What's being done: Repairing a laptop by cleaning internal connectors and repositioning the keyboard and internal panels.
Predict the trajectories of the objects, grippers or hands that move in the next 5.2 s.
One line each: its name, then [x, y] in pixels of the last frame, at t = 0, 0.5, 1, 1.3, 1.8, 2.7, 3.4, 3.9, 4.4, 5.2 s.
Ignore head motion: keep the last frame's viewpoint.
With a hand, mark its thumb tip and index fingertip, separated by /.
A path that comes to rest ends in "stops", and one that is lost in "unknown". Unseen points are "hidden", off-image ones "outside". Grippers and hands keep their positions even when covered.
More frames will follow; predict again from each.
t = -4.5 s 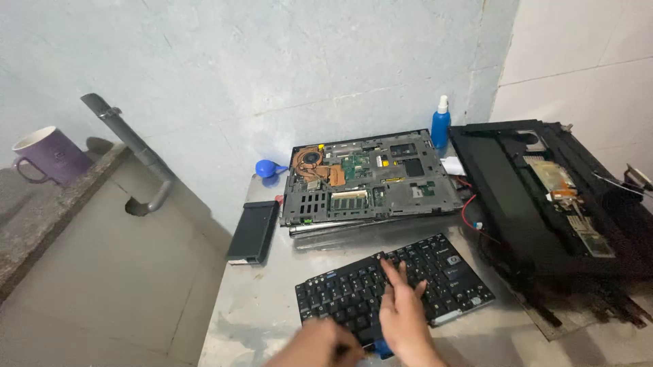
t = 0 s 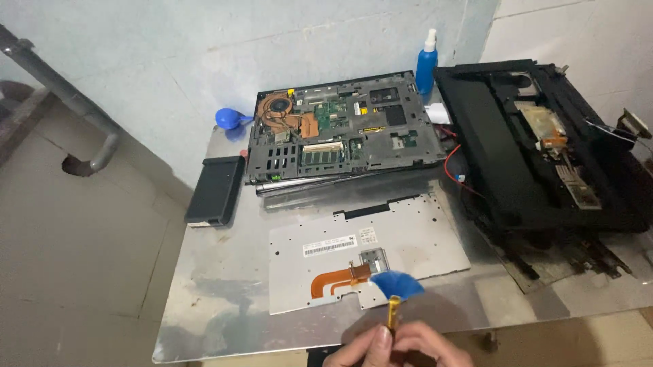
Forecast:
small brush with blue fan bristles: [393, 309] [398, 281] [402, 253] [390, 249] [356, 256] [341, 239] [355, 210] [364, 191] [420, 163] [335, 203]

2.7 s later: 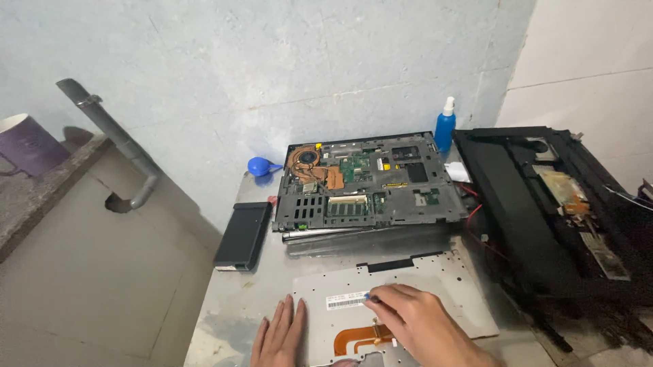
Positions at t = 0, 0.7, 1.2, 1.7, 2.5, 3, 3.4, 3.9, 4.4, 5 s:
small brush with blue fan bristles: [370, 298] [383, 268] [391, 250] [444, 224] [363, 259] [442, 237] [407, 247] [360, 261] [447, 239] [474, 318]
left hand: [353, 357]/[300, 299] [327, 344]/[302, 303] [318, 334]/[304, 304] [305, 329]/[302, 302] [304, 323]/[303, 303] [307, 326]/[302, 304] [308, 324]/[302, 304] [303, 317]/[304, 304] [309, 326]/[304, 305] [315, 336]/[303, 308]
right hand: [369, 307]/[372, 303] [398, 253]/[394, 245] [393, 243]/[390, 246] [443, 233]/[450, 234] [370, 251]/[367, 254] [444, 232]/[448, 240] [414, 262]/[394, 249] [369, 254]/[365, 261] [446, 243]/[451, 251] [485, 345]/[473, 330]

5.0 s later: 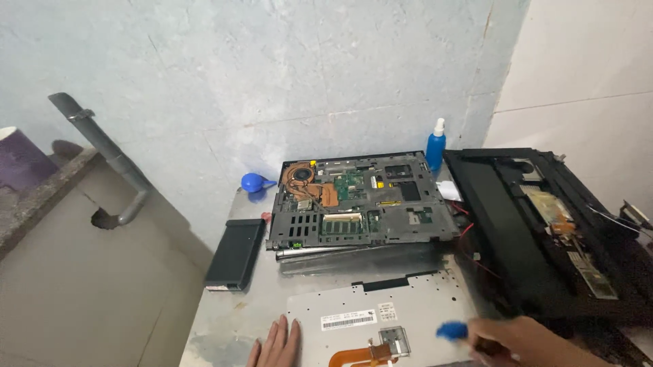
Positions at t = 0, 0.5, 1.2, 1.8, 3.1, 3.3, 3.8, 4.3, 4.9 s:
small brush with blue fan bristles: [468, 335] [468, 348] [452, 309] [482, 364] outside [442, 352] [420, 270] [428, 359] [409, 270]
left hand: [308, 355]/[296, 326] outside/[289, 325] outside/[288, 329] outside/[287, 328] outside/[287, 325] [324, 364]/[288, 325] [323, 366]/[287, 324] outside/[288, 324] [322, 364]/[288, 327]
right hand: [480, 363]/[468, 348] [466, 328]/[473, 341] [457, 331]/[449, 323] [475, 354]/[479, 359] [456, 359]/outside [434, 332]/[448, 350] [417, 274]/[419, 280] [431, 364]/outside [406, 255]/[417, 278]

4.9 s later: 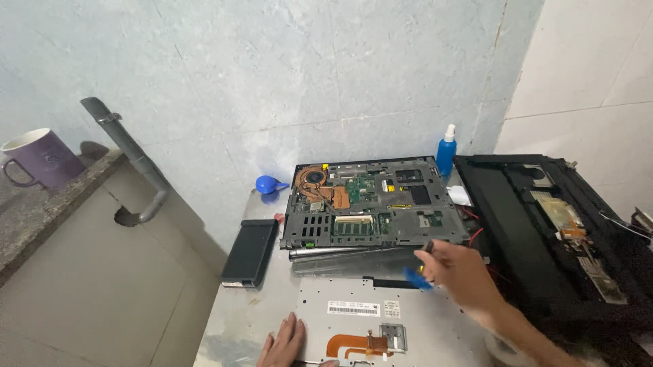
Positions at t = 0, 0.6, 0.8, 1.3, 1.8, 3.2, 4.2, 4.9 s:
small brush with blue fan bristles: [421, 268] [386, 280] [375, 276] [357, 270] [412, 270] [403, 309] [430, 363] [397, 365]
right hand: [418, 254]/[429, 276] [384, 280]/[384, 287] [370, 270]/[374, 281] [356, 265]/[353, 268] [412, 256]/[426, 275] [398, 289]/[401, 301] [426, 357]/[422, 366] unknown

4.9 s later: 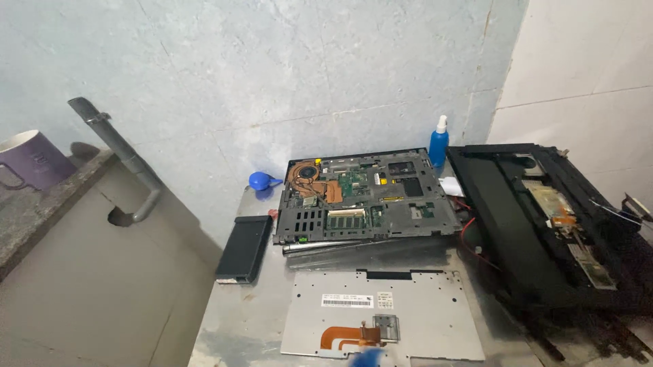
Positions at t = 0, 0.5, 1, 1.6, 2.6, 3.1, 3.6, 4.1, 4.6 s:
small brush with blue fan bristles: [390, 357] [369, 359] [294, 341] [330, 342] [304, 322] [306, 277] [301, 341] [333, 293] [328, 317]

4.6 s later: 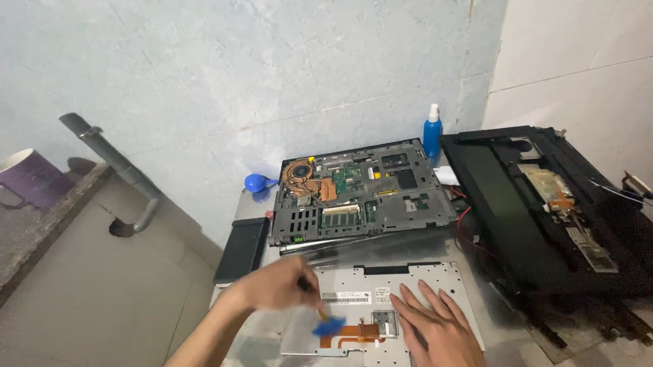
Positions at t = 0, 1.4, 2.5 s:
small brush with blue fan bristles: [320, 311] [348, 276] [361, 291]
left hand: [326, 306]/[318, 310] [344, 283]/[339, 291] [369, 301]/[363, 308]

